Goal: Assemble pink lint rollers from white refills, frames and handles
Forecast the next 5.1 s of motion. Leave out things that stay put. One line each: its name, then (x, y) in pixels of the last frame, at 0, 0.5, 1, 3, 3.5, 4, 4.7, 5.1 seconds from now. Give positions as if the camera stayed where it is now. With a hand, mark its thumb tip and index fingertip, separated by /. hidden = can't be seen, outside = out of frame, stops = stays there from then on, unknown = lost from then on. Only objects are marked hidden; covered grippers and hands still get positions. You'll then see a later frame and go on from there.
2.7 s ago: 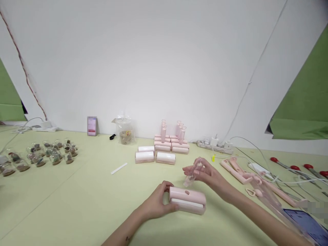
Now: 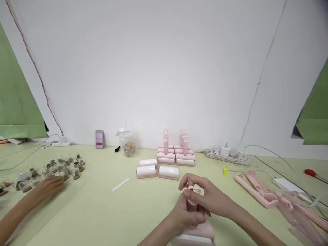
pink lint roller head: (195, 236) (194, 234) (193, 232) (191, 167) stops
translucent pink handle: (192, 206) (193, 212) (195, 217) (192, 152) stops
white refill roll: (169, 172) (169, 172) (169, 172) hidden (195, 192) (192, 190) (196, 194) (192, 205)
translucent pink roller cover: (169, 176) (169, 176) (169, 176) hidden (196, 191) (187, 193) (169, 196) (169, 196)
round pink end cap: hidden hidden hidden hidden hidden hidden (189, 186) (181, 205)
round pink end cap: hidden hidden hidden hidden hidden (199, 198) (198, 200) (194, 218)
left hand: (205, 210)/(204, 213) (204, 192)/(204, 196) (206, 222)/(195, 205) unknown
right hand: (184, 191)/(191, 196) (184, 194)/(170, 208) (190, 208)/(186, 202) unknown

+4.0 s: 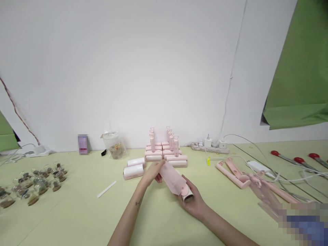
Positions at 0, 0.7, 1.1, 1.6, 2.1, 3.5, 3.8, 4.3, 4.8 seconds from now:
white refill roll: (178, 184) (180, 187) (175, 199) (176, 204) (156, 187) (168, 197) (169, 201) (168, 202) (165, 207)
translucent pink roller cover: (170, 188) (151, 194) stops
round pink end cap: hidden (174, 180) (165, 200) hidden hidden hidden hidden hidden hidden
round pink end cap: (184, 191) (182, 193) (178, 211) (185, 222) (173, 215) (177, 199) (177, 201) (174, 202) (167, 227)
right hand: (181, 177)/(178, 179) (176, 179)/(169, 179) (170, 192)/(166, 197) (171, 196)/(165, 204) (170, 190)/(160, 202) (172, 188)/(167, 193) (172, 193)/(167, 196) (170, 203)/(161, 193) (191, 182)/(186, 173)

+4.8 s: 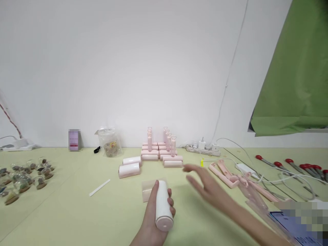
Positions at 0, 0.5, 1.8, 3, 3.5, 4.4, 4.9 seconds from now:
white refill roll: (163, 204) (157, 203) (158, 211) (170, 235) (160, 207) (153, 195) (172, 222)
translucent pink roller cover: (149, 191) (149, 191) (149, 191) (149, 191) (149, 191) (153, 201) (172, 228)
pink roller frame: (222, 176) (215, 166) (167, 214) (181, 230) (168, 205) (150, 187) (171, 211)
left hand: (159, 182)/(165, 187) (151, 181)/(157, 187) (170, 200)/(159, 184) outside/(180, 227) (163, 200)/(153, 174) (145, 205)/(145, 187) (156, 233)/(162, 202)
right hand: (188, 180)/(183, 172) (212, 164)/(208, 158) (167, 190)/(165, 191) (188, 234)/(187, 233) (171, 211)/(161, 196) (159, 184)/(153, 177) (232, 180)/(234, 183)

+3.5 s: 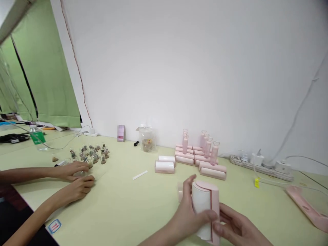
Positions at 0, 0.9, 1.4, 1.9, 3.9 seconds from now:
white refill roll: (202, 210) (190, 197) (214, 233) (217, 235) outside
translucent pink roller cover: (181, 192) (190, 202) (215, 238) (218, 242) outside
pink roller frame: (215, 210) (189, 188) (215, 220) (217, 222) (229, 241)
translucent pink handle: hidden hidden outside outside (221, 210)
left hand: (208, 203)/(193, 175) (181, 204)/(180, 186) (194, 235)/(200, 207) (200, 240)/(200, 213) (250, 226)/(234, 204)
right hand: (215, 219)/(201, 200) (197, 187)/(190, 180) (321, 220)/(325, 227) (312, 234)/(302, 222) unknown

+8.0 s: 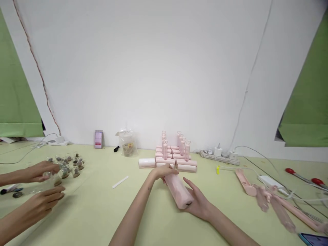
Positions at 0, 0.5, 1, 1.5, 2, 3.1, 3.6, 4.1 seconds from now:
white refill roll: (179, 191) (188, 188) (197, 186) (185, 204) (186, 204) (188, 184) (180, 194) (175, 193)
translucent pink roller cover: (177, 189) (182, 178) (167, 185) (163, 188) stops
round pink end cap: hidden hidden (180, 179) (166, 182) (173, 187) hidden hidden hidden
round pink end cap: hidden (190, 200) (199, 204) (188, 224) (189, 226) (204, 190) (184, 208) (180, 209)
pink roller frame: (244, 182) (244, 182) (244, 182) (244, 182) (244, 182) (244, 182) (244, 182) (233, 179)
left hand: (176, 166)/(175, 172) (178, 162)/(174, 171) (162, 185)/(158, 179) (166, 181)/(168, 174) (176, 194)/(176, 179) (177, 177)/(173, 172) (175, 177)/(181, 184) (172, 175)/(179, 181)
right hand: (184, 178)/(172, 185) (188, 180)/(180, 183) (195, 176)/(182, 174) (182, 191)/(175, 201) (181, 190)/(175, 196) (194, 183)/(193, 171) (199, 182)/(195, 180) (227, 171)/(228, 170)

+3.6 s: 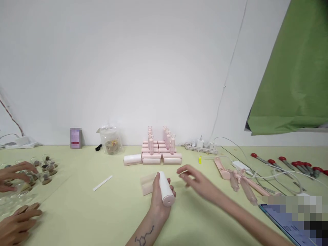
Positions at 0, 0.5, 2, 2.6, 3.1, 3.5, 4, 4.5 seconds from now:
white refill roll: (165, 188) (162, 186) (170, 214) (174, 232) (169, 206) (167, 195) (175, 215) (176, 217)
translucent pink roller cover: (148, 184) (148, 184) (148, 184) (148, 184) (148, 184) (168, 205) (173, 219) (174, 222)
pink roller frame: (221, 168) (213, 167) (181, 220) (186, 230) (178, 201) (163, 184) (175, 205) (176, 207)
left hand: (160, 172)/(166, 177) (157, 170)/(164, 175) (180, 241)/(176, 208) (182, 245)/(183, 227) (173, 220)/(158, 176) (161, 216)/(154, 183) (163, 222)/(162, 191) (163, 225)/(160, 188)
right hand: (183, 174)/(179, 172) (207, 160)/(208, 159) (181, 222)/(181, 218) (184, 237)/(184, 237) (177, 195)/(177, 196) (163, 186)/(159, 182) (198, 163)/(198, 166) (230, 166)/(231, 164)

